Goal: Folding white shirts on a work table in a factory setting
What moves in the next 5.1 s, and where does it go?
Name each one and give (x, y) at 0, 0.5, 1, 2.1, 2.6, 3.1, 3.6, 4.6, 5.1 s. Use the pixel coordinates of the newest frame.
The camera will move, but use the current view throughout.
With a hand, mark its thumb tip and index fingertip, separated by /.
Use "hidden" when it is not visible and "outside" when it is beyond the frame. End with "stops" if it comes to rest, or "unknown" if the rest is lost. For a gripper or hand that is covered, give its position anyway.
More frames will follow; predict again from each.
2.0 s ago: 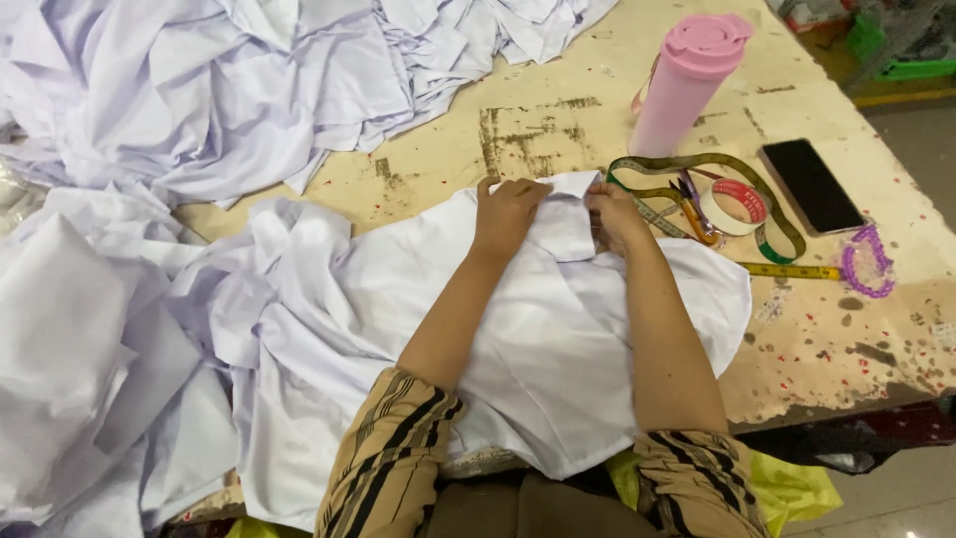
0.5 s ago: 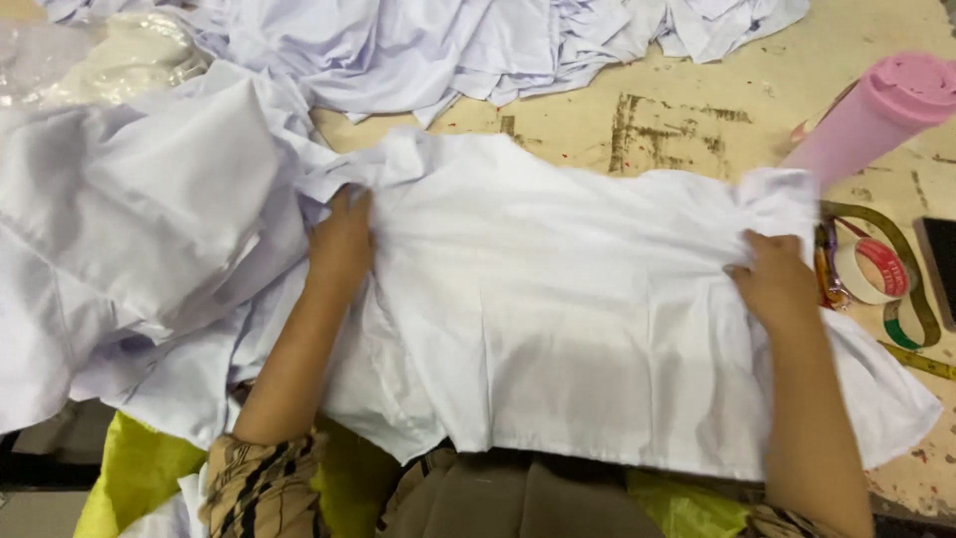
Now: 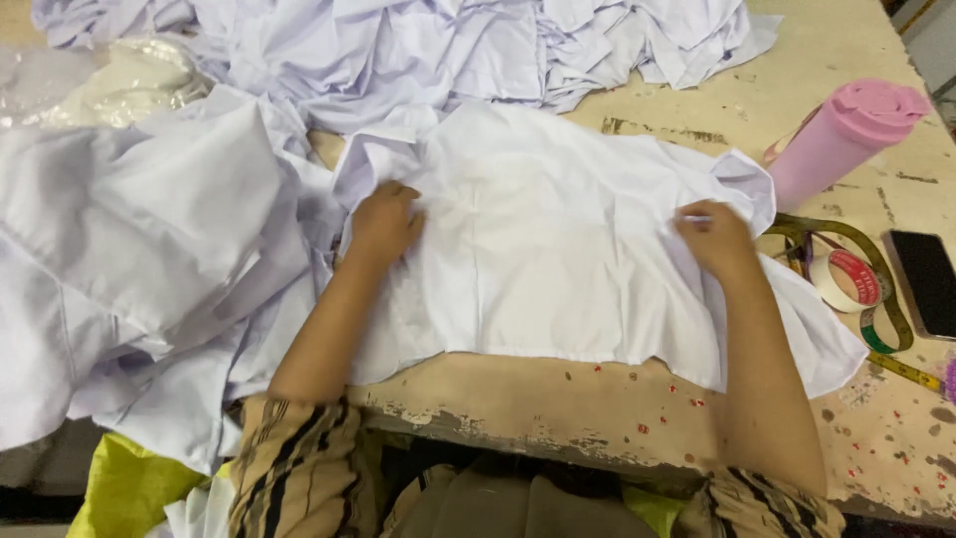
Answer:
white shirt: (553, 247) (567, 220) (564, 232) (463, 237) (453, 240) (108, 190) (124, 260) (156, 247) (125, 243)
left hand: (424, 215)/(414, 196) (365, 156)/(372, 153) (352, 259)/(353, 265) (362, 206)/(406, 225) (406, 243)/(394, 226) outside outside (152, 242)/(81, 216) (136, 219)/(49, 179)
right hand: (677, 229)/(682, 224) (760, 190)/(763, 169) (760, 258)/(763, 240) (445, 245)/(451, 206) (468, 219)/(478, 210) (133, 131)/(76, 52) (131, 212)/(107, 164) (168, 230)/(133, 198) (199, 153)/(174, 119)

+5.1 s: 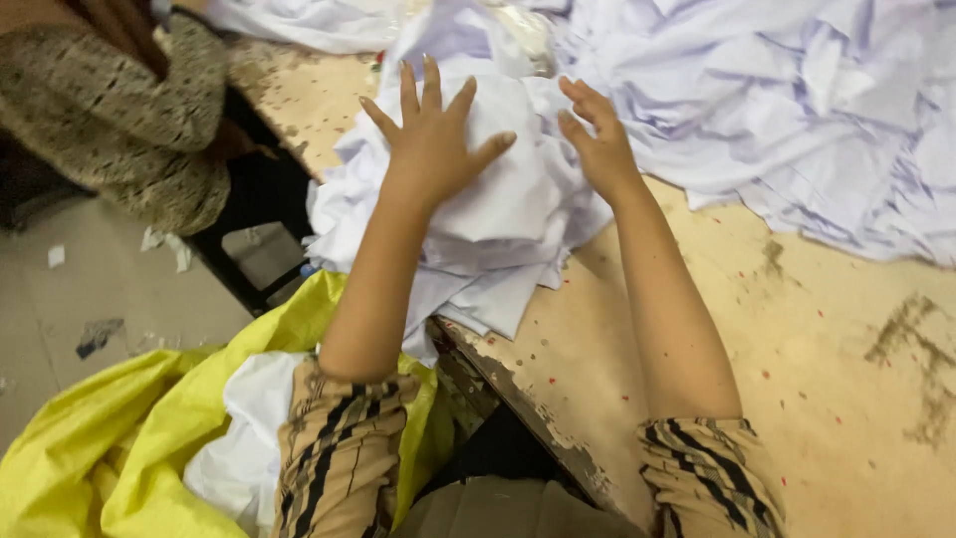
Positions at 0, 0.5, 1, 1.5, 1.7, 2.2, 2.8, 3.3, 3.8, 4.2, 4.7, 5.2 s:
white shirt: hidden (798, 141) (805, 162) (743, 222) (726, 215) (742, 400) (661, 513) (740, 470) (704, 484) (633, 469) (695, 465) outside
left hand: (514, 147)/(478, 88) (648, 349)/(650, 304) (661, 347)/(664, 306) (663, 347)/(663, 307) (662, 349)/(661, 309) (668, 363)/(689, 306) (592, 530)/(599, 509) (714, 314)/(712, 262) (716, 422)/(721, 393) (608, 376)/(649, 357) (581, 409)/(595, 376) (602, 489)/(648, 428)
right hand: (564, 120)/(564, 85) (752, 229)/(754, 222) (755, 246)/(753, 235) (715, 343)/(723, 343) (712, 220)/(751, 173) outside (798, 316)/(800, 309) (780, 435)/(829, 406) outside/(673, 513) (733, 536)/(733, 504) outside outside

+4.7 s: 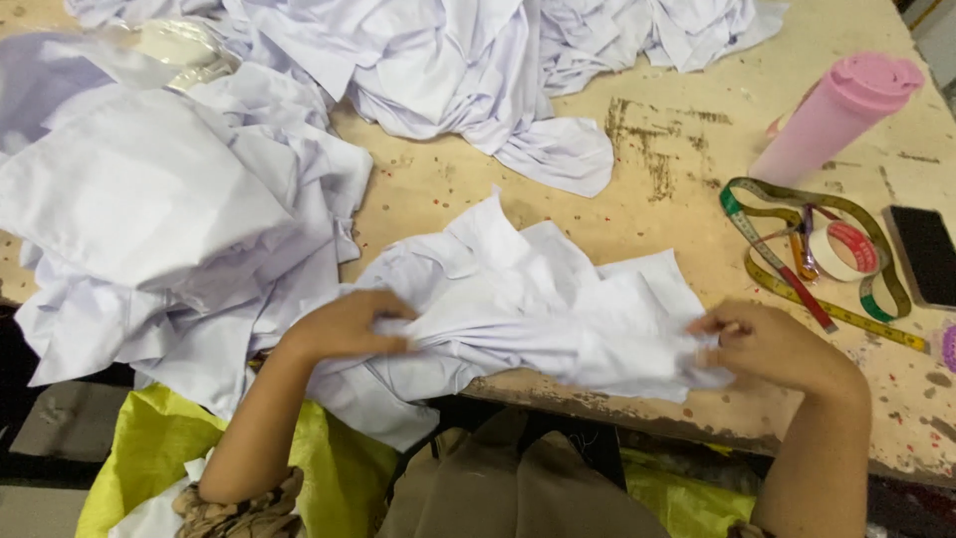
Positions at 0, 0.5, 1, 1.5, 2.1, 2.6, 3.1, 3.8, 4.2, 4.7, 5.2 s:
white shirt: (515, 321) (542, 416) (591, 412) (535, 357) (541, 363) (550, 334) (558, 271) (540, 230) stops
left hand: (401, 342)/(407, 309) (464, 389)/(480, 319) (440, 349)/(425, 350) (475, 327)/(475, 283) (409, 304)/(390, 280) (413, 201)/(425, 175) (384, 240)/(405, 241) (395, 190)/(383, 187) (394, 196)/(381, 188) (389, 194)/(384, 189) (383, 178)/(390, 168)
right hand: (694, 355)/(693, 328) (662, 430)/(646, 394) (770, 397)/(785, 364) (612, 352)/(602, 300) (662, 314)/(693, 292) (743, 211)/(728, 210) (730, 293)/(690, 277) (683, 230)/(686, 226) (707, 229)/(711, 223) (712, 230)/(716, 221) (722, 223)/(724, 209)

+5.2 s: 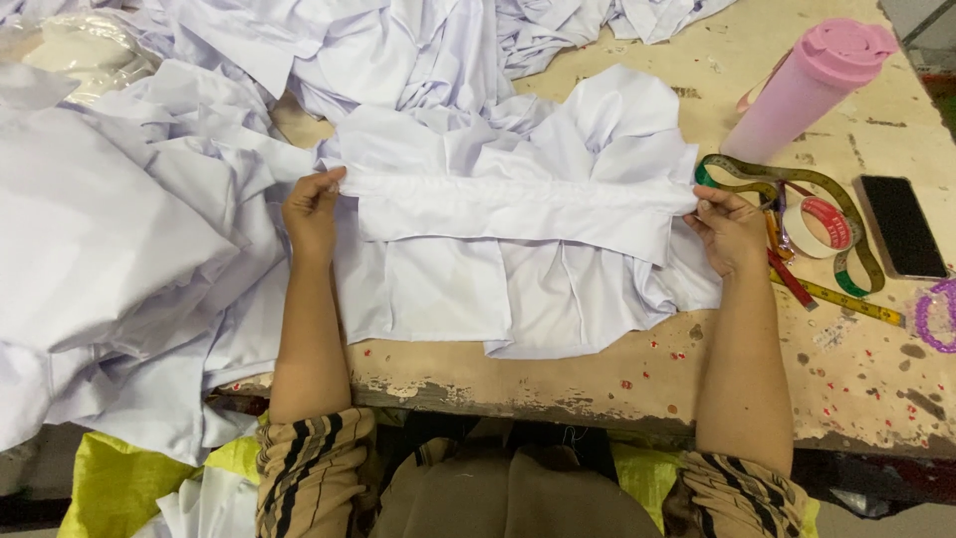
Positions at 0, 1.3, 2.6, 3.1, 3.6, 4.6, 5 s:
white shirt: (515, 224) (524, 257) (425, 240) (512, 192) (496, 200) (489, 184) (530, 184)
left hand: (334, 182)/(341, 171) (343, 195)/(351, 200) (417, 100)/(387, 116) (407, 128)/(411, 129) (438, 215)/(437, 211) (482, 256)/(480, 242) (436, 225)/(419, 183)
right hand: (696, 203)/(697, 189) (694, 205)/(701, 201) (516, 193)/(511, 176) (633, 129)/(619, 100) (576, 242)/(601, 171) (498, 250)/(481, 221) (665, 66)/(697, 38)

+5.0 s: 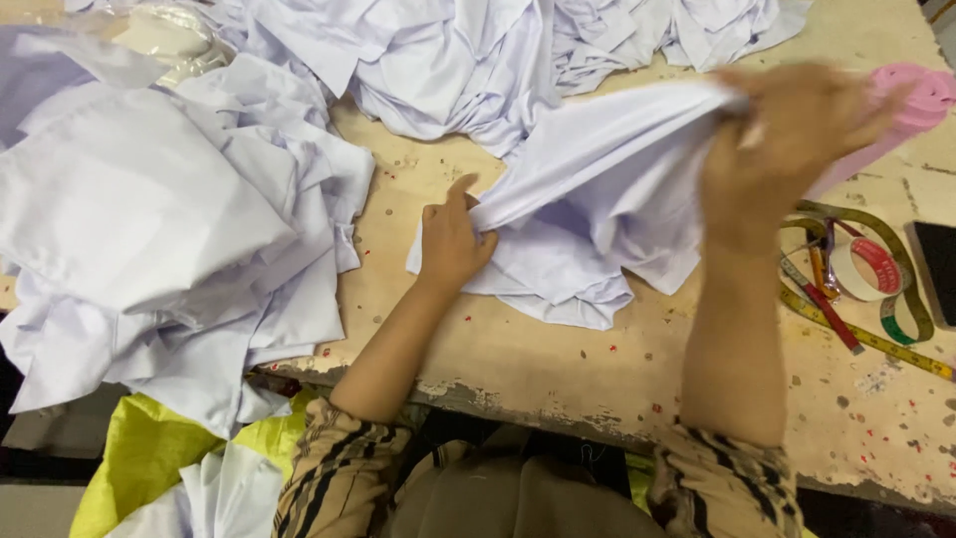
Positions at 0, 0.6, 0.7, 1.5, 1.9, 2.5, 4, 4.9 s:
white shirt: (590, 202) (602, 222) (604, 223) (621, 231) (614, 233) (612, 209) (588, 226) (618, 223)
left hand: (488, 234)/(476, 192) (417, 171)/(398, 152) (413, 160)/(409, 150) (476, 267)/(473, 238) (469, 197)/(462, 162) (415, 158)/(398, 141) (509, 240)/(516, 214) (548, 291)/(543, 165)
right hand: (744, 96)/(785, 71) (811, 202)/(814, 193) (806, 207)/(810, 201) (796, 219)/(797, 212) (783, 222)/(786, 217) (847, 196)/(855, 178) (627, 237)/(641, 167) (600, 223)/(597, 220)

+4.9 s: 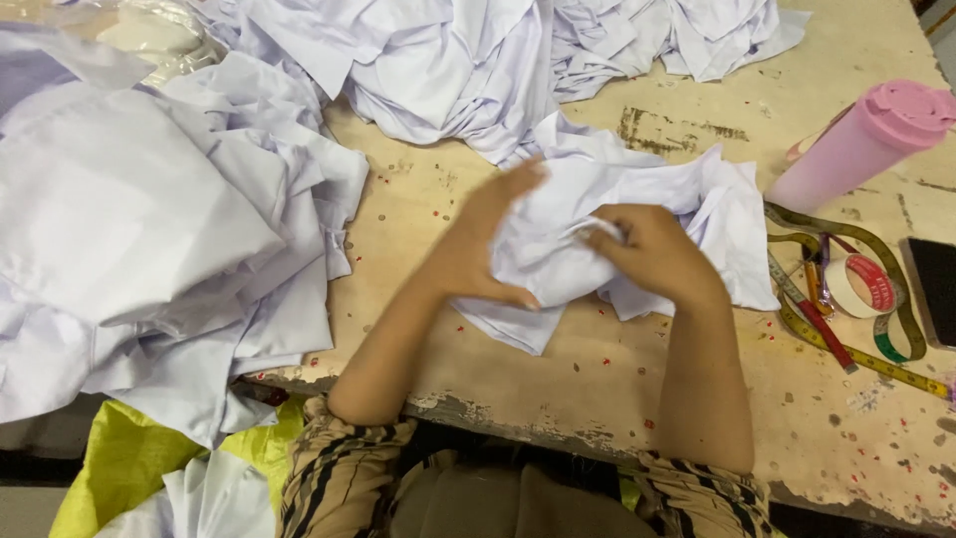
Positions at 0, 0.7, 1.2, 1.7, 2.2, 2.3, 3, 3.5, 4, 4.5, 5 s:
white shirt: (612, 232) (595, 230) (617, 218) (623, 228) (633, 213) (634, 217) (591, 250) (566, 225) (505, 275) (489, 236) (574, 194)
left hand: (539, 300)/(538, 171) (519, 224)/(508, 200) (499, 246)/(511, 220) (461, 242)/(449, 237) (403, 170)/(412, 186) (404, 176)/(413, 189) (530, 356)/(542, 276) (460, 256)/(466, 251) (515, 256)/(492, 265) (420, 187)/(413, 180) (376, 96)/(313, 15)
right hand: (594, 231)/(591, 228) (619, 203)/(609, 200) (738, 150)/(758, 149) (749, 165)/(746, 171) (824, 196)/(821, 174) (817, 197)/(815, 172) (685, 253)/(721, 252) (633, 138)/(623, 89) (518, 360)/(506, 351) (708, 180)/(745, 176) (836, 147)/(904, 102)

